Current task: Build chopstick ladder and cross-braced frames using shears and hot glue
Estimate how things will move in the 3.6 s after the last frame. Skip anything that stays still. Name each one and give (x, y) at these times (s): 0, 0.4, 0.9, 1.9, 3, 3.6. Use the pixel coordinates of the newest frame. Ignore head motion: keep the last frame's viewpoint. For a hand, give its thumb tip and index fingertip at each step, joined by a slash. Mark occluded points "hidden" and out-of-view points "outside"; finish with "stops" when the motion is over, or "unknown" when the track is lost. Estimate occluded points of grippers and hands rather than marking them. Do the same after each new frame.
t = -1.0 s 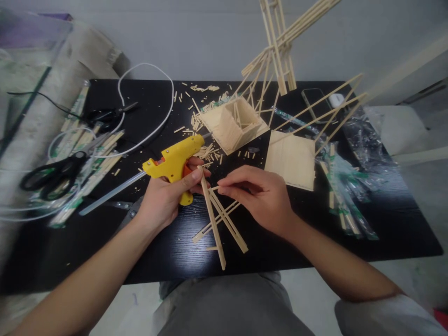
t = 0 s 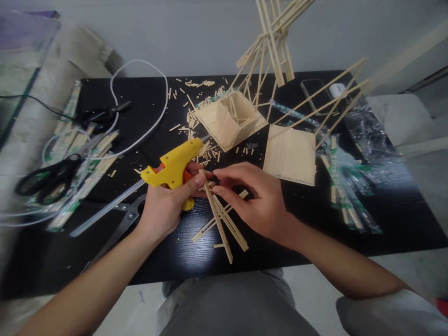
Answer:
yellow hot glue gun: (174, 164) (170, 164) (174, 168) (165, 177) (162, 189) (159, 194)
chopstick pair with short rung (ladder piece): (217, 217) (221, 210) (224, 203) (223, 201) (228, 200) (227, 200)
left hand: (210, 173)/(201, 168) (207, 169)/(197, 166) (214, 186)/(194, 179) (207, 179)/(190, 184) (205, 186)/(187, 189) (203, 189)/(189, 193)
right hand: (214, 190)/(212, 180) (206, 205)/(207, 180) (209, 196)/(213, 172) (210, 197)/(211, 178) (218, 186)/(222, 190) (218, 192)/(224, 192)

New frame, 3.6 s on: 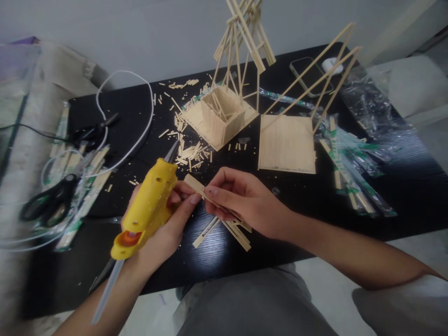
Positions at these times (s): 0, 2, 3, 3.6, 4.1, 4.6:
yellow hot glue gun: (148, 205) (170, 206) (189, 205) (190, 205) (153, 187) (144, 190)
chopstick pair with short rung (ladder piece): (218, 203) (230, 159) (228, 158) (227, 159) (228, 184) (215, 201)
short cut chopstick piece: hidden hidden hidden hidden (207, 173) (192, 189)
left hand: (195, 194)/(180, 200) (204, 209)/(189, 203) (204, 194)/(190, 202) (206, 196)/(194, 199) (187, 182)/(174, 189) (195, 187)/(176, 193)
right hand: (199, 198)/(212, 196) (228, 166)/(218, 157) (235, 163)/(225, 155) (231, 164)/(223, 156) (207, 187)/(210, 181) (197, 208)/(202, 185)

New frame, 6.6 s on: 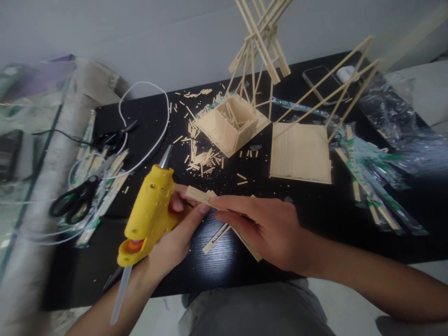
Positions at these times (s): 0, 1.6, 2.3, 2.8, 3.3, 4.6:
chopstick pair with short rung (ladder piece): (215, 203) (223, 200) (223, 203) (222, 206) (223, 228) (221, 234)
right hand: (221, 218)/(208, 205) (217, 209)/(212, 193) (218, 215)/(208, 198) (214, 215)/(212, 199) (214, 219)/(223, 202) (214, 233)/(216, 212)

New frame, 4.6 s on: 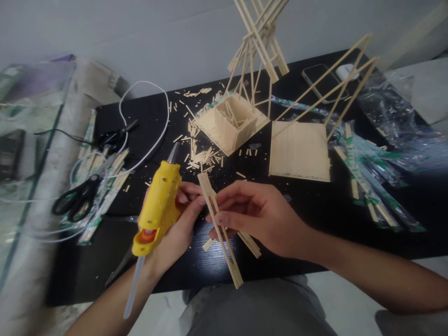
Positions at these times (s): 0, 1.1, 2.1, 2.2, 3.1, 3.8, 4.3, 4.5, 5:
left hand: (202, 194)/(193, 196) (204, 193)/(187, 202) (206, 193)/(186, 201) stops

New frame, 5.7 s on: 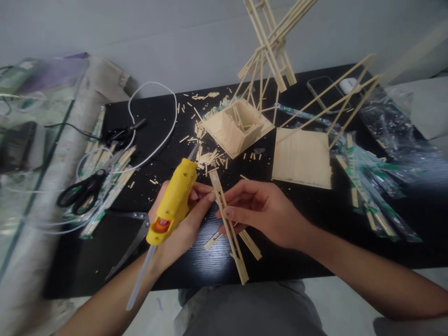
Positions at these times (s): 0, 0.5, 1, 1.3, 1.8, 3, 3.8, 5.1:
yellow hot glue gun: (174, 199) (174, 200) (174, 199) (174, 200) (174, 201) (170, 174) (171, 178) (197, 200)
chopstick pair with short rung (ladder piece): (229, 227) (229, 228) (229, 226) (229, 226) (229, 227) (233, 218) (232, 214) (243, 190)
left hand: (212, 193)/(194, 198) (213, 193)/(193, 198) (213, 193)/(194, 198) (212, 193)/(194, 198) (213, 193)/(193, 197) (207, 179)/(190, 183) (198, 173)/(204, 181) (219, 197)/(200, 209)
right hand: (221, 223)/(225, 203) (222, 221)/(224, 203) (223, 222)/(225, 204) (221, 223)/(225, 203) (222, 225)/(224, 203) (219, 204)/(213, 203) (220, 195)/(218, 201) (237, 177)/(236, 177)

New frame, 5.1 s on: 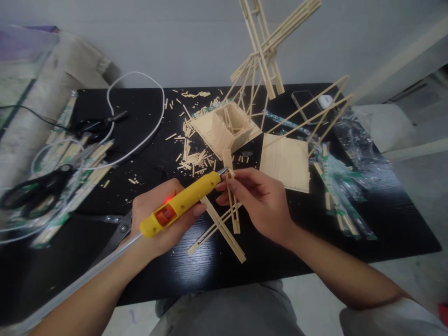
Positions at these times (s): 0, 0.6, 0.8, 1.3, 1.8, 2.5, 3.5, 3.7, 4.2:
yellow hot glue gun: (182, 203) (180, 203) (181, 203) (161, 187) (162, 182) (161, 183) (160, 183) (160, 186) (156, 190)
chopstick pair with short rung (ladder piece): (232, 192) (232, 194) (231, 193) (231, 193) (216, 194) (212, 205) (230, 197) (226, 198) (220, 198)
left hand: (207, 200)/(185, 212) (202, 200)/(182, 211) (203, 201)/(186, 209) (197, 189)/(192, 187) (208, 197)/(186, 192) (206, 206)/(182, 196) (204, 194)/(184, 190) (207, 195)/(184, 195) (202, 194)/(178, 197)
right hand: (226, 179)/(225, 179) (225, 182)/(224, 180) (225, 183)/(222, 181) (222, 189)/(223, 188) (220, 203)/(213, 197) (222, 220)/(205, 208) (220, 191)/(221, 178) (215, 197)/(215, 184) (219, 206)/(207, 197)

